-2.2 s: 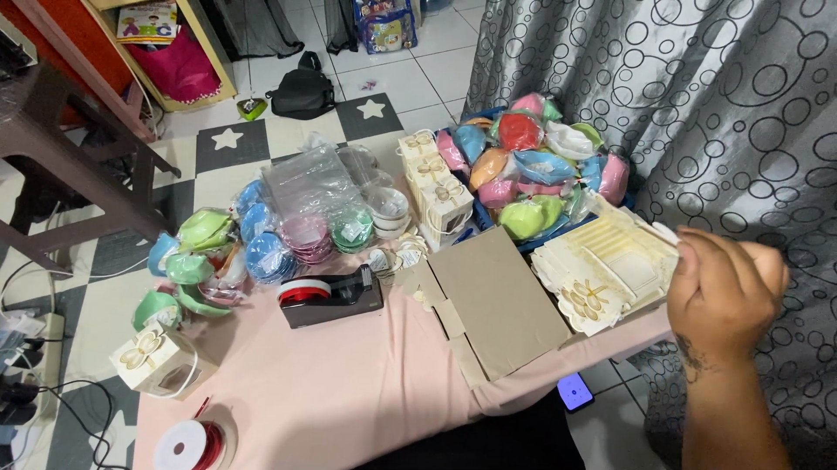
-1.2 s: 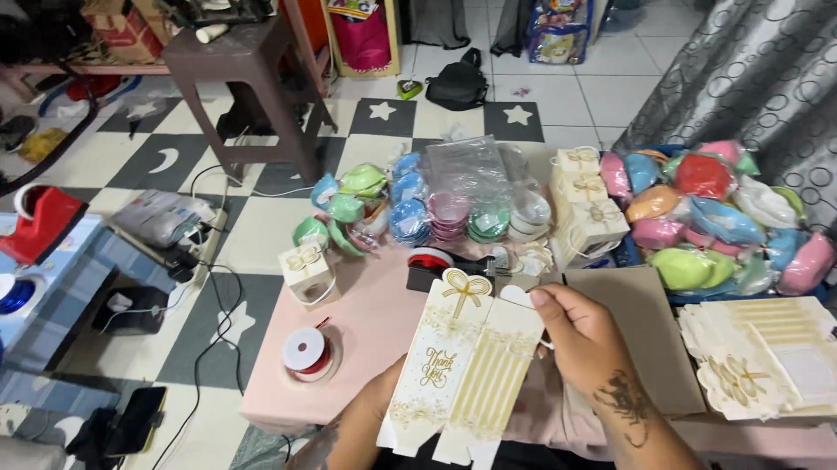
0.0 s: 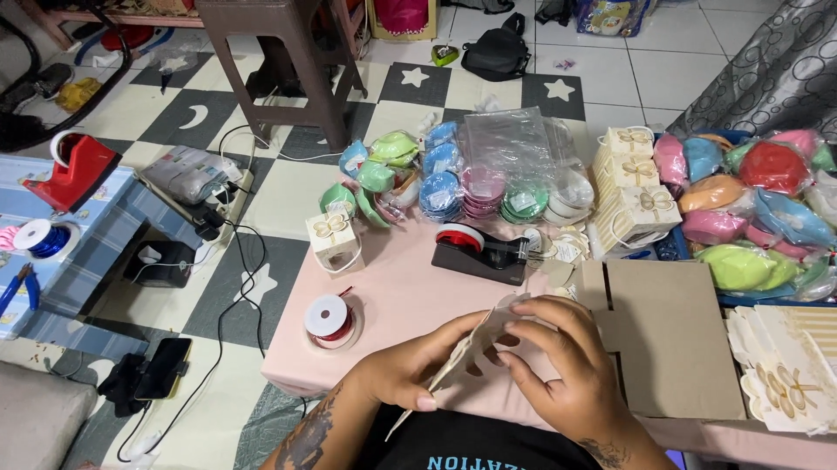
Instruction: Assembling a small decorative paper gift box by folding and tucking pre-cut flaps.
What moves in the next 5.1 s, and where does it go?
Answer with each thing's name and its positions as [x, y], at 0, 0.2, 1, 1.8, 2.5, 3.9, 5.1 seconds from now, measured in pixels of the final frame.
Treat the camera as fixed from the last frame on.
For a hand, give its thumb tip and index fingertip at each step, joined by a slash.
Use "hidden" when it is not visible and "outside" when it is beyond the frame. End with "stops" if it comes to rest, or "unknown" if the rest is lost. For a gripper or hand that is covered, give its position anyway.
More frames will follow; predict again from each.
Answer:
cream and gold paper gift box: [464, 352] [454, 367] [469, 374] [480, 382] [525, 352] [507, 369] [485, 325]
left hand: [432, 403]/[492, 317] [430, 385]/[499, 352] [449, 420]/[507, 334] [464, 416]/[522, 333] [479, 397]/[523, 309] [503, 395]/[526, 335] [492, 325]/[487, 310]
right hand: [503, 351]/[512, 324] [507, 343]/[512, 318] [524, 372]/[526, 360] [520, 424]/[506, 402] [549, 398]/[535, 355] [528, 366]/[526, 348] [490, 331]/[499, 320]

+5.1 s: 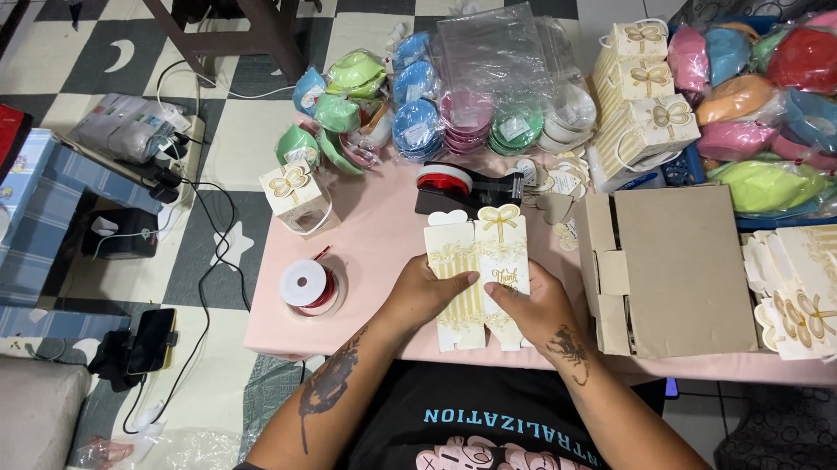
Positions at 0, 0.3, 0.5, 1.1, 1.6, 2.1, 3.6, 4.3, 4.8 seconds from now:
cream and gold paper gift box: [479, 278] [483, 282] [486, 282] [482, 275] [488, 308] [477, 292] [467, 267] [487, 300] [489, 301]
left hand: [487, 279]/[480, 261] [459, 253]/[475, 266] [460, 253]/[478, 267] [406, 298]/[422, 223] [487, 334]/[454, 273] [489, 337]/[472, 261] [486, 313]/[429, 261] [487, 346]/[457, 264] [468, 337]/[460, 289]
right hand: [484, 285]/[493, 270] [511, 271]/[502, 288] [527, 267]/[516, 292] [526, 270]/[511, 259] [521, 311]/[492, 288] [497, 317]/[504, 257] outside/[616, 433] [500, 332]/[513, 299] [509, 335]/[526, 318]

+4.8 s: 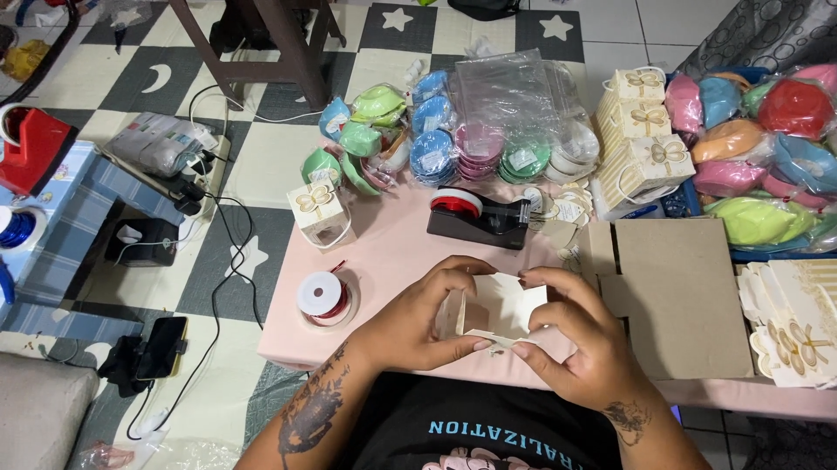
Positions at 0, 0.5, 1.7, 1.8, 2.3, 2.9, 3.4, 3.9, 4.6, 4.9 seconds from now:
cream and gold paper gift box: [501, 311] [499, 313] [489, 309] [488, 309] [490, 308] [493, 291] [480, 304] [477, 309] [488, 324] [490, 323]
left hand: [481, 342]/[475, 297] [475, 313]/[465, 300] [467, 307]/[465, 283] [465, 309]/[465, 283] [463, 302]/[475, 266] [488, 324]/[480, 275] [486, 360]/[478, 285] [478, 373]/[471, 280] [485, 385]/[488, 299] [487, 378]/[487, 296]
right hand: [519, 343]/[535, 329] [517, 323]/[531, 316] [501, 330]/[512, 267] [500, 332]/[504, 271] [494, 329]/[502, 276] [499, 324]/[525, 288] [495, 346]/[517, 294] [490, 355]/[489, 311] [493, 371]/[484, 325] [500, 369]/[515, 328]

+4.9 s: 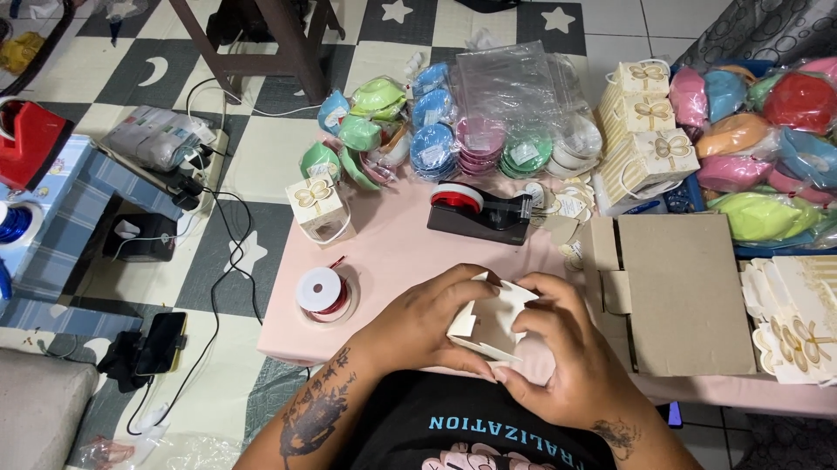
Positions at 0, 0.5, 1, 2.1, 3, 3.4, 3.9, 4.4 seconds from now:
cream and gold paper gift box: [492, 320] [504, 312] [503, 322] [490, 328] [484, 311] [482, 307] [496, 297] [505, 301]
left hand: [488, 375]/[489, 292] [486, 327]/[481, 287] [478, 338]/[493, 293] [471, 324]/[473, 268] [474, 328]/[464, 275] [444, 324]/[451, 257] [468, 339]/[498, 289] [489, 331]/[483, 283]
right hand: [501, 367]/[517, 326] [513, 332]/[535, 318] [512, 330]/[530, 310] [503, 342]/[497, 322] [493, 334]/[503, 303] [513, 331]/[516, 329] [541, 326]/[536, 323] [540, 342]/[536, 311]

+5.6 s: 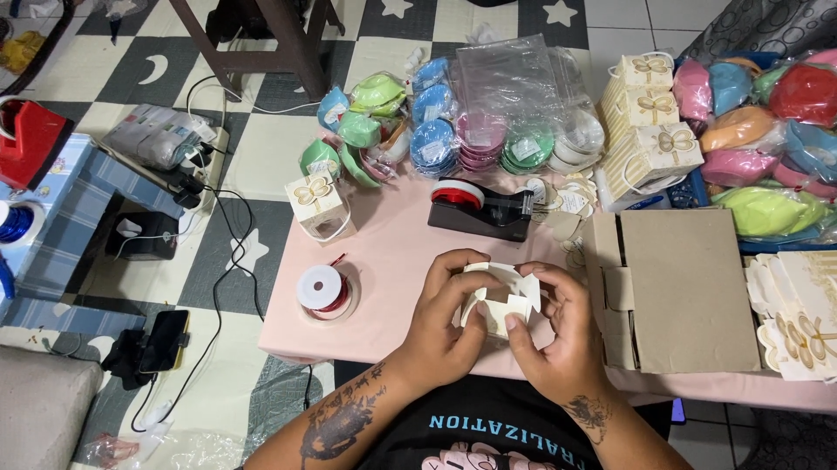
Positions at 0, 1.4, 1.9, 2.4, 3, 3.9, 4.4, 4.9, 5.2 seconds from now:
left hand: [479, 305]/[494, 283] [478, 301]/[492, 258] [479, 309]/[486, 282] [472, 295]/[495, 285] [484, 294]/[498, 273] [503, 342]/[510, 303] [509, 344]/[508, 305] [508, 342]/[504, 302] [508, 342]/[500, 296]
right hand: [511, 320]/[537, 272] [512, 317]/[507, 289] [509, 311]/[507, 287] [515, 311]/[514, 285] [522, 304]/[516, 276] [535, 312]/[559, 269] [535, 320]/[538, 302] [518, 322]/[518, 301] [519, 320]/[526, 304]

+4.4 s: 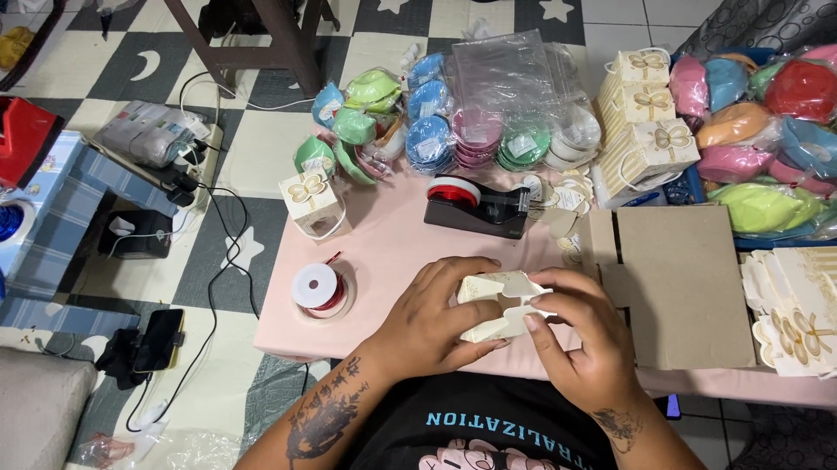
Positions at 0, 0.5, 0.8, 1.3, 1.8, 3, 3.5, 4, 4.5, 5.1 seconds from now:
cream and gold paper gift box: [504, 307] [499, 308] [499, 311] [497, 309] [500, 307] [495, 290] [476, 282] [497, 298] [506, 311] [497, 306]
left hand: [505, 342]/[504, 303] [504, 339]/[500, 300] [505, 339]/[496, 293] [501, 335]/[500, 286] [505, 330]/[505, 281] [500, 330]/[493, 286] [489, 314]/[479, 277] [517, 329]/[492, 285] [506, 349]/[503, 292] [511, 342]/[497, 296]
right hand: [531, 317]/[535, 299] [515, 320]/[515, 299] [515, 318]/[522, 301] [508, 310]/[523, 315] [512, 306]/[522, 302] [514, 319]/[517, 298] [541, 320]/[545, 286] [506, 331]/[517, 279] [538, 304]/[530, 276] [534, 292]/[519, 286]

